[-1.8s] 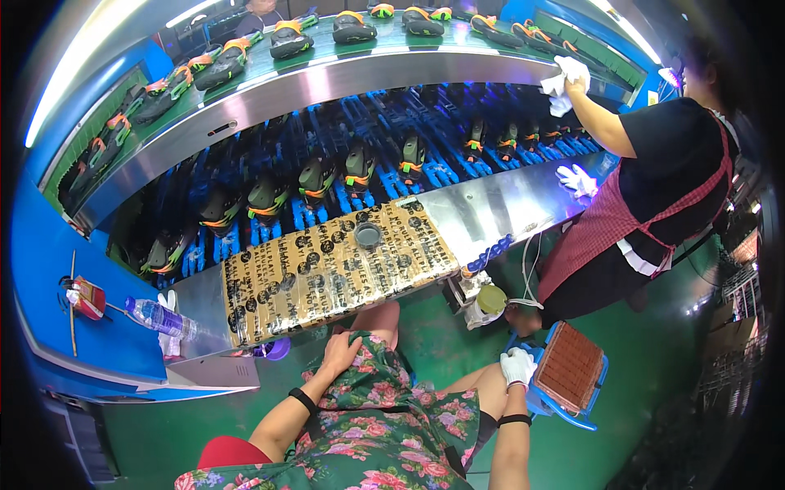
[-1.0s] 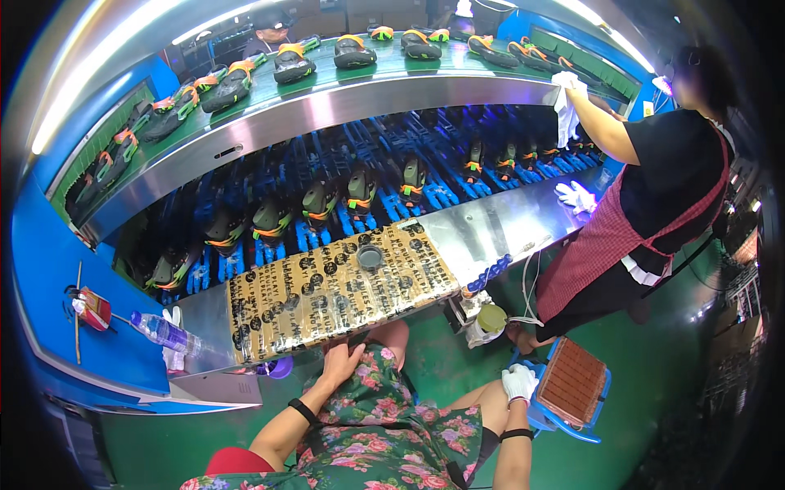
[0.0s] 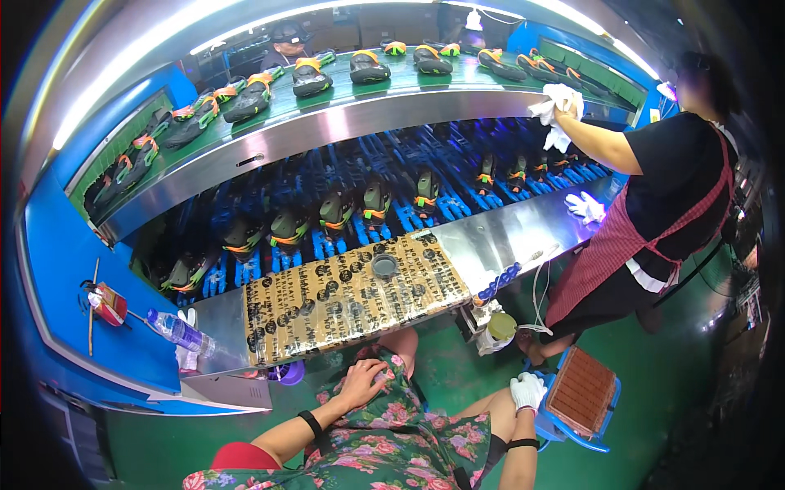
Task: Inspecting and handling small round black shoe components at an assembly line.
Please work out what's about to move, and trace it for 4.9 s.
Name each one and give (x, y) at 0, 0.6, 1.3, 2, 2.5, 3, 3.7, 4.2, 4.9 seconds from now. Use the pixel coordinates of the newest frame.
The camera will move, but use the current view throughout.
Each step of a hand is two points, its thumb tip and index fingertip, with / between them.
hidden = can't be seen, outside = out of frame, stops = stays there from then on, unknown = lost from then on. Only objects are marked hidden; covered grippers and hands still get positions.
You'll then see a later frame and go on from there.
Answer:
left hand: (385, 381)/(387, 365) (386, 380)/(386, 365) (384, 374)/(381, 357) (388, 371)/(386, 356) (366, 370)/(362, 373) (339, 384)/(336, 380) (388, 367)/(370, 372) (391, 355)/(372, 336) (387, 357)/(367, 335)

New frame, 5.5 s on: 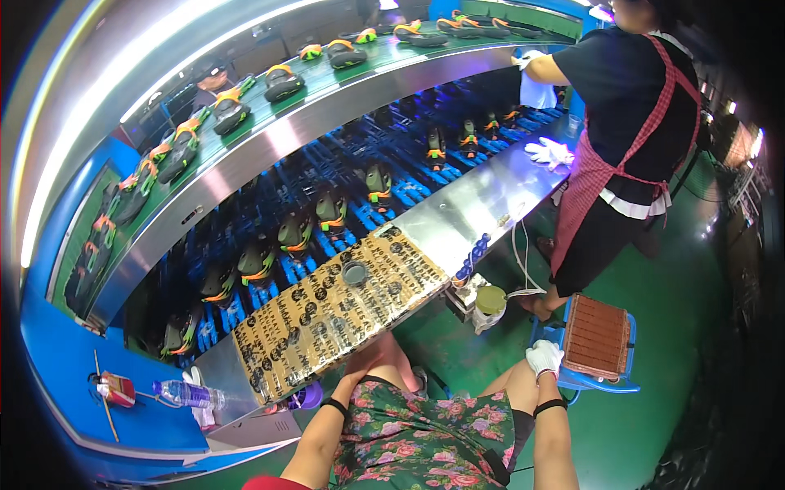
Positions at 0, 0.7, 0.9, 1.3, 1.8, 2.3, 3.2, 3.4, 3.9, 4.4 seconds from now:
left hand: (370, 364)/(372, 371) (380, 379)/(360, 387) (383, 385)/(360, 369) (383, 380)/(378, 378) (470, 371)/(469, 352) (464, 405)/(459, 402) (447, 417)/(446, 406) (461, 420)/(467, 407) (423, 356)/(432, 358) (417, 352)/(424, 354)
right hand: (531, 351)/(535, 350) (526, 354)/(544, 344) (522, 366)/(552, 349) (512, 356)/(535, 344) (507, 352)/(529, 339) (513, 357)/(538, 341) stops

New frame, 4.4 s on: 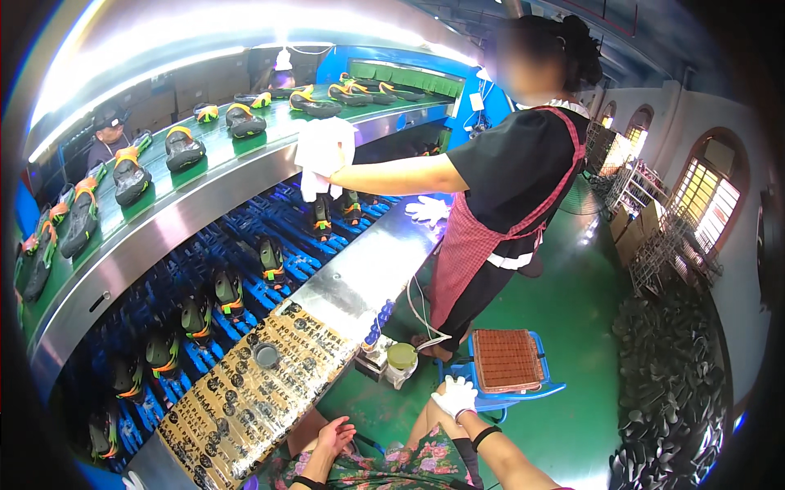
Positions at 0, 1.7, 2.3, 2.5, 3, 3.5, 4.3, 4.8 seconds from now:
left hand: (338, 418)/(345, 418) (355, 427)/(362, 426) (356, 421)/(364, 420) (353, 426)/(358, 426) (362, 421)/(366, 422) (343, 425)/(348, 425) (379, 448)/(373, 440) (375, 450)/(370, 443)
right hand: (434, 396)/(449, 377) (430, 394)/(445, 374) (422, 393)/(435, 374) (434, 395)/(443, 382) (432, 392)/(440, 378) (444, 395)/(451, 383) (446, 396)/(452, 385) (450, 399)/(456, 388)

